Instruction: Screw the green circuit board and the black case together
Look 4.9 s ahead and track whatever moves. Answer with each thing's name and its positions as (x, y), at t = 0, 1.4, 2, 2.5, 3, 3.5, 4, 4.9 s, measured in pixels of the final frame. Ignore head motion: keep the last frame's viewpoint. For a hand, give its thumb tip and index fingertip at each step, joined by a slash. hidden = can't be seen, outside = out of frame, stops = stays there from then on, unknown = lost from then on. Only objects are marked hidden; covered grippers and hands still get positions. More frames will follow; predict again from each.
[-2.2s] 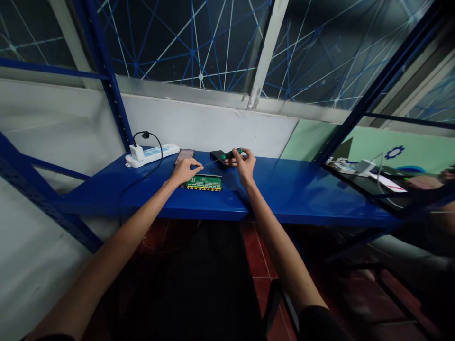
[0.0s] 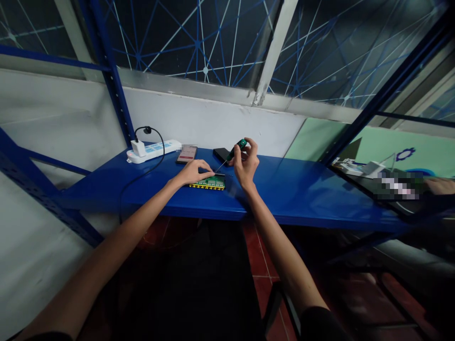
left hand: (214, 174)/(214, 175) (214, 176)/(214, 177) (215, 192)/(217, 176) stops
right hand: (238, 148)/(244, 138) (239, 147)/(246, 138) (236, 144)/(241, 132) (233, 147)/(236, 134) (230, 147)/(234, 132) (224, 148)/(229, 132) (228, 146)/(232, 130) (225, 150)/(233, 132)

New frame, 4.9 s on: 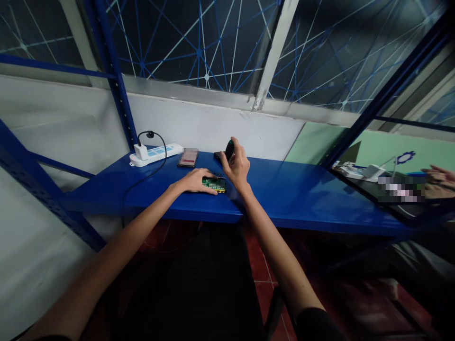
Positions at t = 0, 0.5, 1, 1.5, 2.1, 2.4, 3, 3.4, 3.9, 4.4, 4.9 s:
right hand: (225, 153)/(233, 136) (227, 154)/(235, 136) (230, 153)/(239, 135) stops

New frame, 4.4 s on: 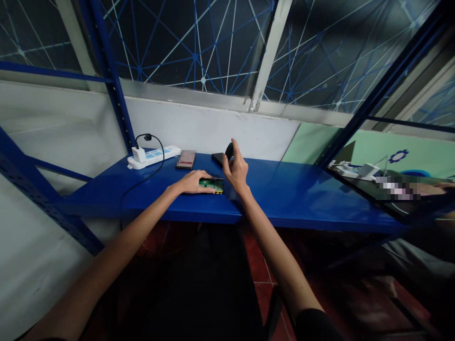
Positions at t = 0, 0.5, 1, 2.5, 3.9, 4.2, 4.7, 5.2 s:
green and black screwdriver: (227, 157) (228, 156) (228, 157) (227, 157) (227, 158) (228, 157) (229, 157) (246, 156)
right hand: (226, 157)/(235, 138) (226, 156)/(237, 138) (224, 157)/(236, 138) (224, 158)/(235, 138) (224, 159)/(237, 140) (225, 159)/(237, 140) (224, 158)/(235, 141) (247, 153)/(262, 139)

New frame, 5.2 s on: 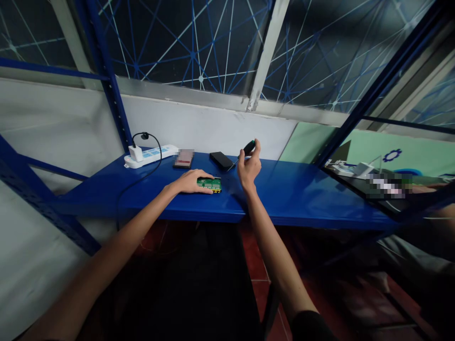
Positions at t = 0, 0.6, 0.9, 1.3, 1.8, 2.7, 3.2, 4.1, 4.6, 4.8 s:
green and black screwdriver: (243, 154) (240, 159) (239, 159) (237, 156) (230, 158) (227, 156) stops
left hand: (212, 193)/(215, 179) (213, 192)/(216, 181) (212, 192)/(217, 179) (212, 182)/(212, 176) (212, 181)/(212, 177) (211, 180)/(210, 181) (210, 180)/(210, 181) (210, 179)/(210, 182) (211, 181)/(210, 181) (211, 175)/(211, 175)
right hand: (244, 152)/(259, 138) (240, 156)/(250, 143) (238, 156)/(248, 144) (238, 153)/(250, 143) (231, 153)/(242, 144) (227, 154)/(240, 140) stops

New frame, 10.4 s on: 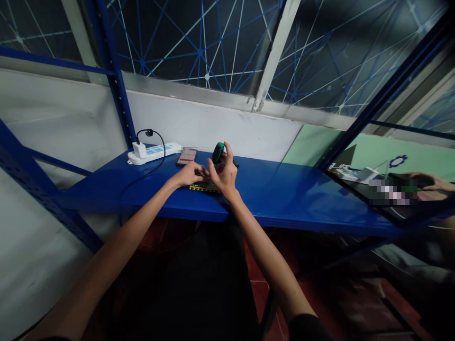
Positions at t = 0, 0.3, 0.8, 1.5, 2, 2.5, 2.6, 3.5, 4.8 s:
green and black screwdriver: (216, 158) (216, 158) (216, 158) (216, 158) (216, 158) (217, 158) (217, 158) (218, 158) (243, 157)
right hand: (211, 161)/(227, 141) (211, 160)/(225, 142) (213, 159)/(229, 140) (212, 161)/(227, 141) (213, 161)/(227, 141) (213, 161)/(225, 142) (213, 160)/(226, 142) (213, 159)/(229, 141) (240, 157)/(253, 143)

